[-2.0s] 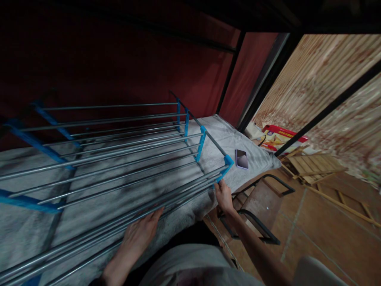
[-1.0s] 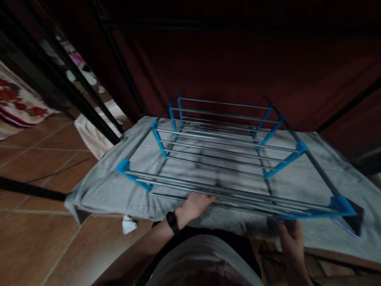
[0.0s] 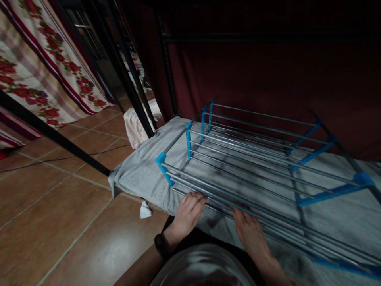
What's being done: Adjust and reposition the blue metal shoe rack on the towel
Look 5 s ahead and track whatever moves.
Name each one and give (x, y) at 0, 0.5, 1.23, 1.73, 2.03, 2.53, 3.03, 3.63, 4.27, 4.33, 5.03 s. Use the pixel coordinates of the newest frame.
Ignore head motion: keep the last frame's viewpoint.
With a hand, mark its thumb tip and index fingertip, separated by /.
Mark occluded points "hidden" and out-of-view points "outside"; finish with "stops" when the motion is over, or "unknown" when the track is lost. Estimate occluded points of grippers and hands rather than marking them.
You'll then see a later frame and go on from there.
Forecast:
blue and metal shoe rack: (243, 168) (243, 167) (245, 168) (245, 168) (245, 168) (241, 163) (247, 162) (244, 162) stops
left hand: (202, 207)/(207, 202) (174, 180)/(174, 173) (176, 182)/(175, 176) (177, 181)/(176, 177) (177, 182)/(176, 177) (185, 204)/(187, 196) (233, 211)/(231, 206) (231, 209)/(234, 205) stops
right hand: (236, 216)/(231, 209) (236, 217)/(231, 209) (239, 221)/(233, 212) (240, 218)/(234, 215) (240, 216)/(235, 213) (236, 217)/(230, 211) (242, 217)/(240, 207) (337, 263)/(347, 255) (331, 257)/(330, 248) (331, 257)/(329, 247) (326, 254)/(331, 245)

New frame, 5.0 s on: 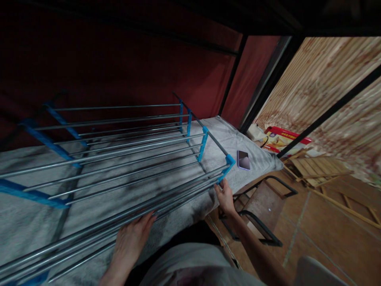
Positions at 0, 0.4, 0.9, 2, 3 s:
blue and metal shoe rack: (140, 167) (144, 173) (141, 175) (145, 173) (145, 173)
left hand: (151, 218)/(153, 212) (145, 226)/(152, 219) (93, 271)/(101, 258) (29, 284)/(21, 277) (33, 283)/(22, 276)
right hand: (214, 185)/(215, 177) (201, 210)/(197, 204) (186, 209)/(177, 205) (190, 207)/(180, 203) (191, 207)/(181, 204)

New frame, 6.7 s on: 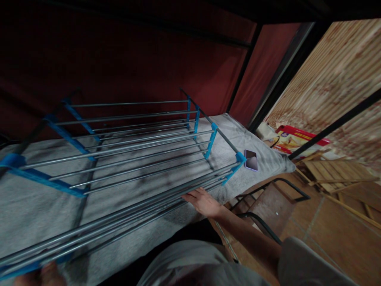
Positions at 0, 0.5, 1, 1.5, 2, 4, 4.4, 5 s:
right hand: (190, 203)/(180, 197) (190, 204)/(180, 197) (193, 202)/(183, 199) (197, 200)/(187, 199) (198, 200)/(188, 198) (196, 198)/(186, 197) (191, 198)/(183, 196) (226, 191)/(223, 185)

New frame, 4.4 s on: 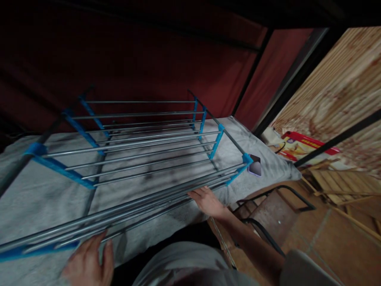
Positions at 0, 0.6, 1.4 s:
right hand: (193, 199)/(185, 196) (228, 194)/(226, 188) (229, 183)/(230, 175)

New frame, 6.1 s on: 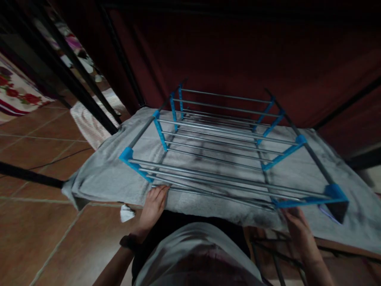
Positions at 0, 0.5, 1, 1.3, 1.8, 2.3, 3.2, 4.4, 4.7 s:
blue and metal shoe rack: (215, 152) (215, 144) (214, 144) (213, 145) (214, 145) (214, 145) (215, 151) (217, 152) (218, 152)
loose silver metal rod: (210, 195) (204, 191) (202, 191) (200, 190) (200, 190) (200, 190) (211, 191) (216, 195) (216, 195)
left hand: (165, 197)/(170, 188) (179, 197)/(185, 189) (185, 193)/(190, 190) (187, 192)/(190, 191) (189, 192)/(192, 189) (187, 191)/(195, 187) (156, 194)/(160, 190) (154, 188)/(156, 185) (155, 188)/(156, 185)

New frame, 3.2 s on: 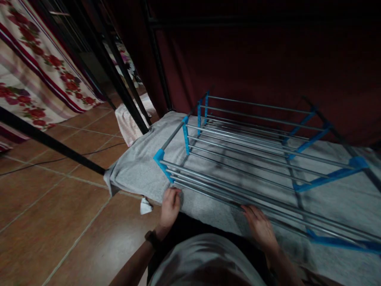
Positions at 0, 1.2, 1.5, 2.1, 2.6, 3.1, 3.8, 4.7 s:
blue and metal shoe rack: (239, 160) (242, 162) (242, 162) (242, 162) (242, 162) (242, 162) (243, 155) (240, 152)
loose silver metal rod: (232, 203) (237, 208) (237, 208) (237, 208) (237, 206) (237, 207) (229, 203) (225, 200)
right hand: (245, 216)/(240, 208) (251, 221)/(244, 211) (251, 221)/(244, 211) (251, 220)/(243, 210) (251, 219)/(243, 208) (251, 222)/(243, 210) (243, 213)/(241, 205) (324, 247)/(323, 238)

